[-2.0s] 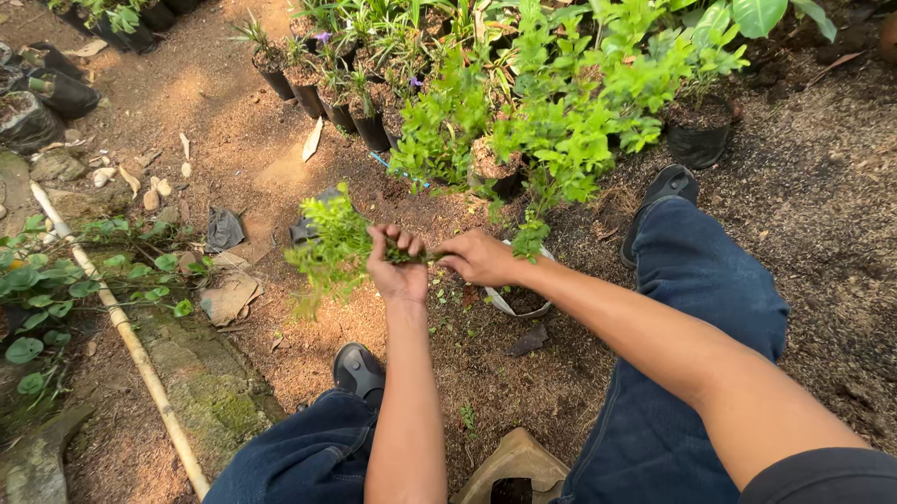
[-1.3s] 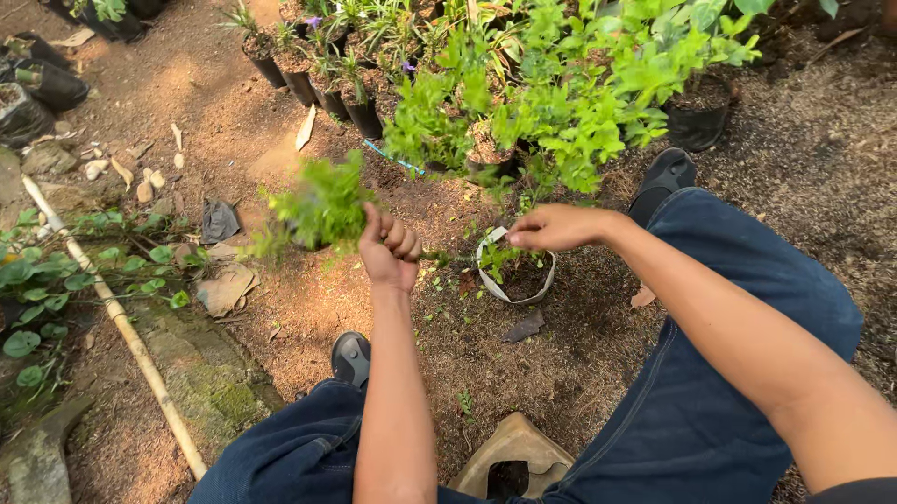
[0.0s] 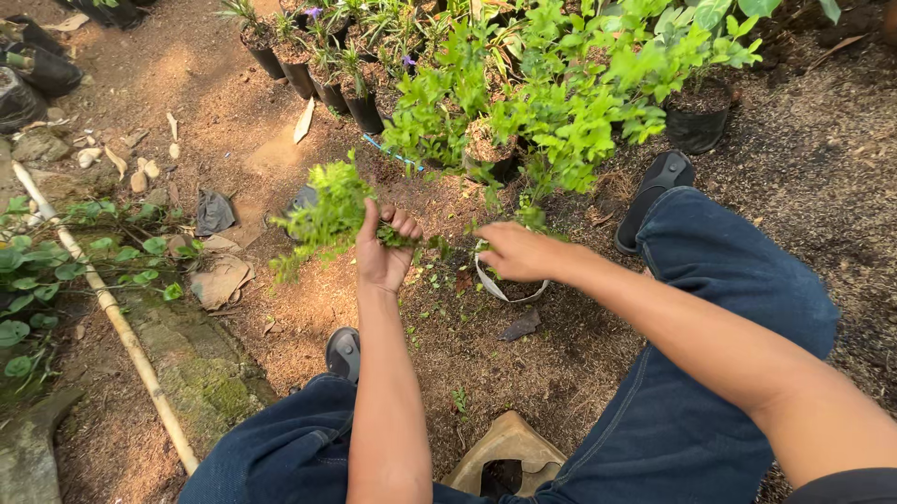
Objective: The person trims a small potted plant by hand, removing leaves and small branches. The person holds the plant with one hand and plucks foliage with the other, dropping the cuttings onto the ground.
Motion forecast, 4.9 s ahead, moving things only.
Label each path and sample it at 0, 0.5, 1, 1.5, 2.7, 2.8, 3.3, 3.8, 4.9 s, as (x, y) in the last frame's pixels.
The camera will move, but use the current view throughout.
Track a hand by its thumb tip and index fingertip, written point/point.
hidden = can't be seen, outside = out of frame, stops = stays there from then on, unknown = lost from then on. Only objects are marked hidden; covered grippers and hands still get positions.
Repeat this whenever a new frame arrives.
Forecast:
small leafy plant in white grow bag: (469, 207) (466, 197) (468, 195) (476, 187) (470, 191) (473, 185) (483, 176) stops
thin metal wire: hidden (264, 191) (269, 212) stops
left hand: (361, 201)/(384, 224) (404, 249)/(400, 221) (396, 231)/(412, 232) (406, 215)/(422, 237) (438, 227)/(432, 215) (440, 227)/(436, 213) (447, 215)/(446, 204) (443, 219)/(438, 202) (440, 203)/(444, 222)
right hand: (470, 257)/(463, 229) (434, 235)/(438, 230) (442, 239)/(445, 235) (450, 226)/(450, 220) (448, 237)/(449, 227) (452, 230)/(457, 220) (459, 219)/(462, 216) (451, 218)/(460, 203) (450, 226)/(453, 219)

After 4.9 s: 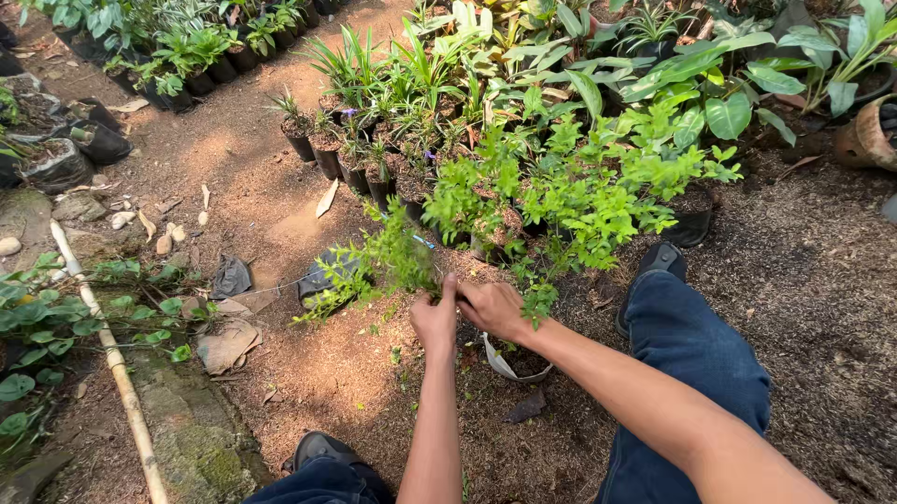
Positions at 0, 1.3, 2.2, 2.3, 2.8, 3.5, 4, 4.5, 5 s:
thin metal wire: (287, 286) (444, 263) (434, 264) (434, 265) (435, 265) (429, 263) (431, 267) (425, 255) hidden
left hand: (449, 279)/(452, 298) (438, 283)/(442, 278) (442, 282)/(453, 284) (444, 284)/(450, 286) (446, 294)/(452, 301) (443, 294)/(450, 301) (437, 296)/(445, 294) (420, 298)/(441, 302) (423, 297)/(444, 304)
right hand: (459, 302)/(461, 295) (448, 298)/(446, 295) (450, 299)/(447, 303) (450, 298)/(446, 304) (449, 304)/(445, 302) (450, 307)/(445, 308) (451, 310)/(448, 315) (443, 313)/(441, 308) (448, 312)/(451, 311)

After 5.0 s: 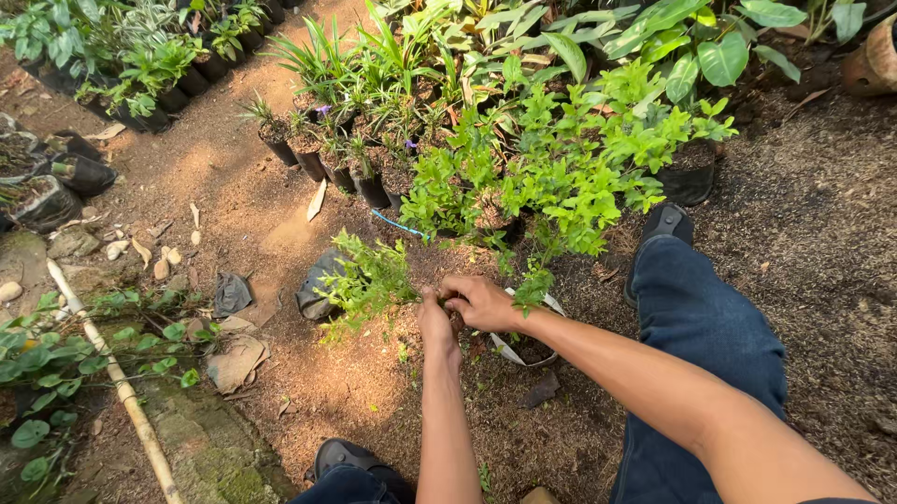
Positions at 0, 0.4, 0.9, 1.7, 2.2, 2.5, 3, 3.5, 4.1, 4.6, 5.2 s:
small leafy plant in white grow bag: (484, 249) (482, 249) (483, 244) (485, 244) (487, 244) (487, 243) (486, 240) (481, 235) (483, 235) (482, 232) (490, 231)
thin metal wire: hidden hidden hidden (331, 317) (320, 321) (320, 329) (297, 337) (391, 357) (402, 402) hidden hidden
left hand: (424, 291)/(446, 294) (419, 287)/(443, 293) (436, 295)/(427, 291) (425, 289)/(429, 286) (434, 288)/(438, 290) (442, 287)/(447, 292) (423, 303)/(437, 299) (428, 307)/(441, 301) (443, 297)/(464, 316) (452, 289)/(440, 295) (454, 287)/(456, 287)
right hand: (449, 304)/(453, 303) (449, 302)/(446, 300) (452, 282)/(449, 283) (452, 281)/(452, 282) (452, 281)/(452, 283) (456, 279)/(455, 279) (451, 280)/(454, 282) (455, 277)/(454, 280) (454, 283)/(460, 283) (453, 276)/(461, 267) (455, 279)/(465, 276)

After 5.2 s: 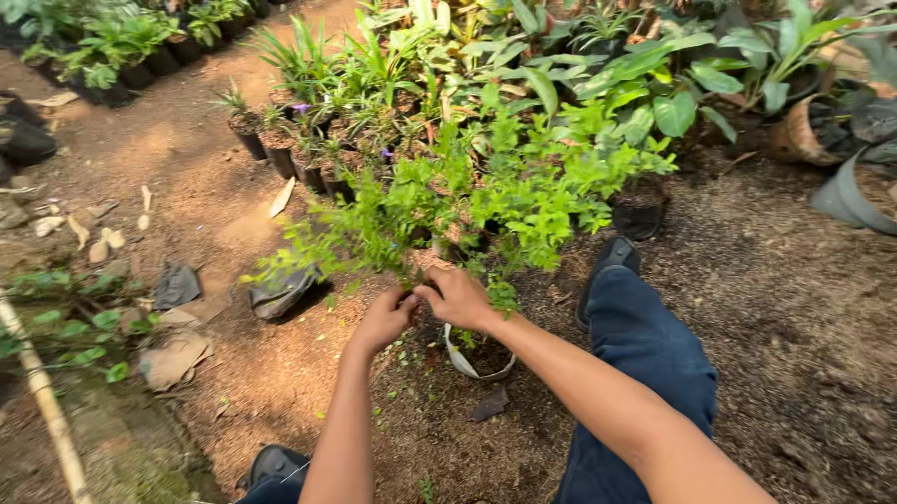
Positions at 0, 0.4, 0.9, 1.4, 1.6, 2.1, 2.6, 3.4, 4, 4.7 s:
thin metal wire: hidden hidden hidden (216, 323) (262, 286) (258, 293) (320, 285) (376, 263) (396, 258) (386, 269)
left hand: (415, 297)/(417, 297) (408, 296)/(407, 293) (410, 294)/(406, 283) (349, 283)/(279, 279) (325, 249)/(240, 257) (313, 307)/(276, 304) (416, 303)/(421, 300) (417, 269)/(414, 301) (411, 269)/(412, 297) (397, 282)/(402, 305)
right hand: (417, 289)/(427, 286) (413, 285)/(422, 280) (418, 276)/(435, 277) (421, 285)/(443, 290) (426, 281)/(447, 287) (420, 288)/(437, 288) (411, 287)/(431, 289) (426, 298)/(432, 292) (426, 295)/(420, 281) (414, 305)/(414, 287)

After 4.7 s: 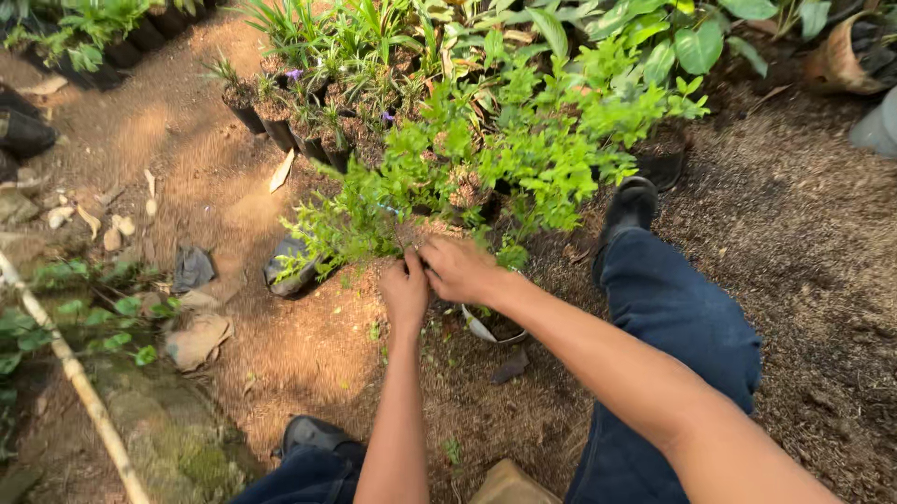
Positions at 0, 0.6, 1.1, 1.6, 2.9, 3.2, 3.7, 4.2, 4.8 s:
thin metal wire: (397, 238) (397, 229) (399, 229) (406, 226) (351, 218) (315, 195) (348, 174) (365, 201) (364, 207)
left hand: (409, 251)/(416, 274) (408, 248)/(420, 269) (412, 248)/(422, 273) (413, 250)/(417, 274) (411, 249)/(430, 266) (413, 245)/(433, 264) (408, 247)/(412, 249) (403, 250)/(413, 261) (412, 241)/(418, 251)
right hand: (428, 274)/(426, 255) (428, 261)/(422, 258) (424, 259)/(429, 275) (425, 261)/(421, 268) (426, 267)/(424, 263) (427, 264)/(419, 248) (429, 266)/(419, 254) (428, 272)/(418, 255) (431, 264)/(418, 261)

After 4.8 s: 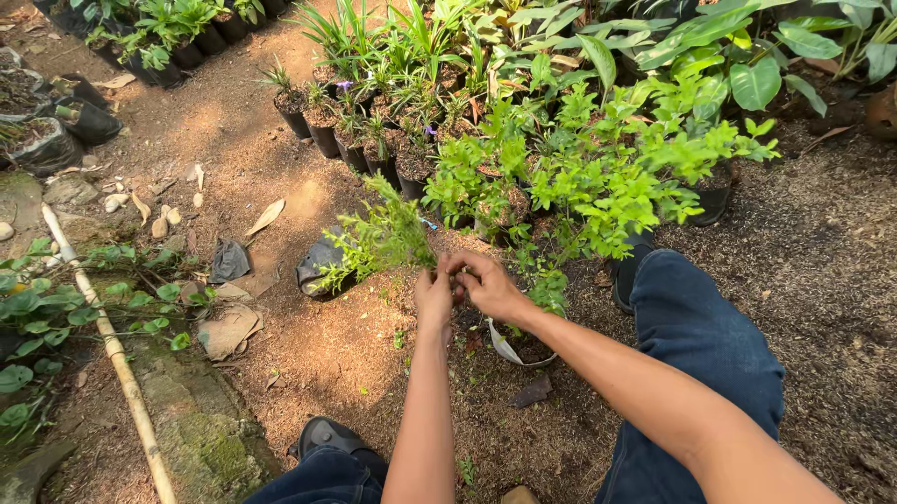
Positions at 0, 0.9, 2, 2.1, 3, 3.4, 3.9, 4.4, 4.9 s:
small leafy plant in white grow bag: (493, 235) (509, 211) (503, 214) (503, 216) (503, 220) (500, 222) (494, 229) (497, 223) (499, 223)
thin metal wire: (399, 217) (367, 169) (361, 248) (364, 248) (405, 256) (425, 249) (400, 251) (401, 254) (406, 263)
left hand: (443, 254)/(448, 265) (460, 238)/(452, 225) (427, 262)/(435, 254) (422, 265)/(433, 256) (437, 257)/(448, 268) (433, 263)/(449, 275) (402, 283)/(412, 281) (401, 270)/(407, 273) (441, 268)/(406, 270)
right hand: (461, 279)/(448, 275) (479, 249)/(474, 242) (473, 253)/(471, 238) (467, 256)/(464, 244) (462, 255)/(467, 259) (457, 263)/(464, 260) (451, 272)/(459, 272) (454, 266)/(465, 263) (457, 266)/(469, 263)

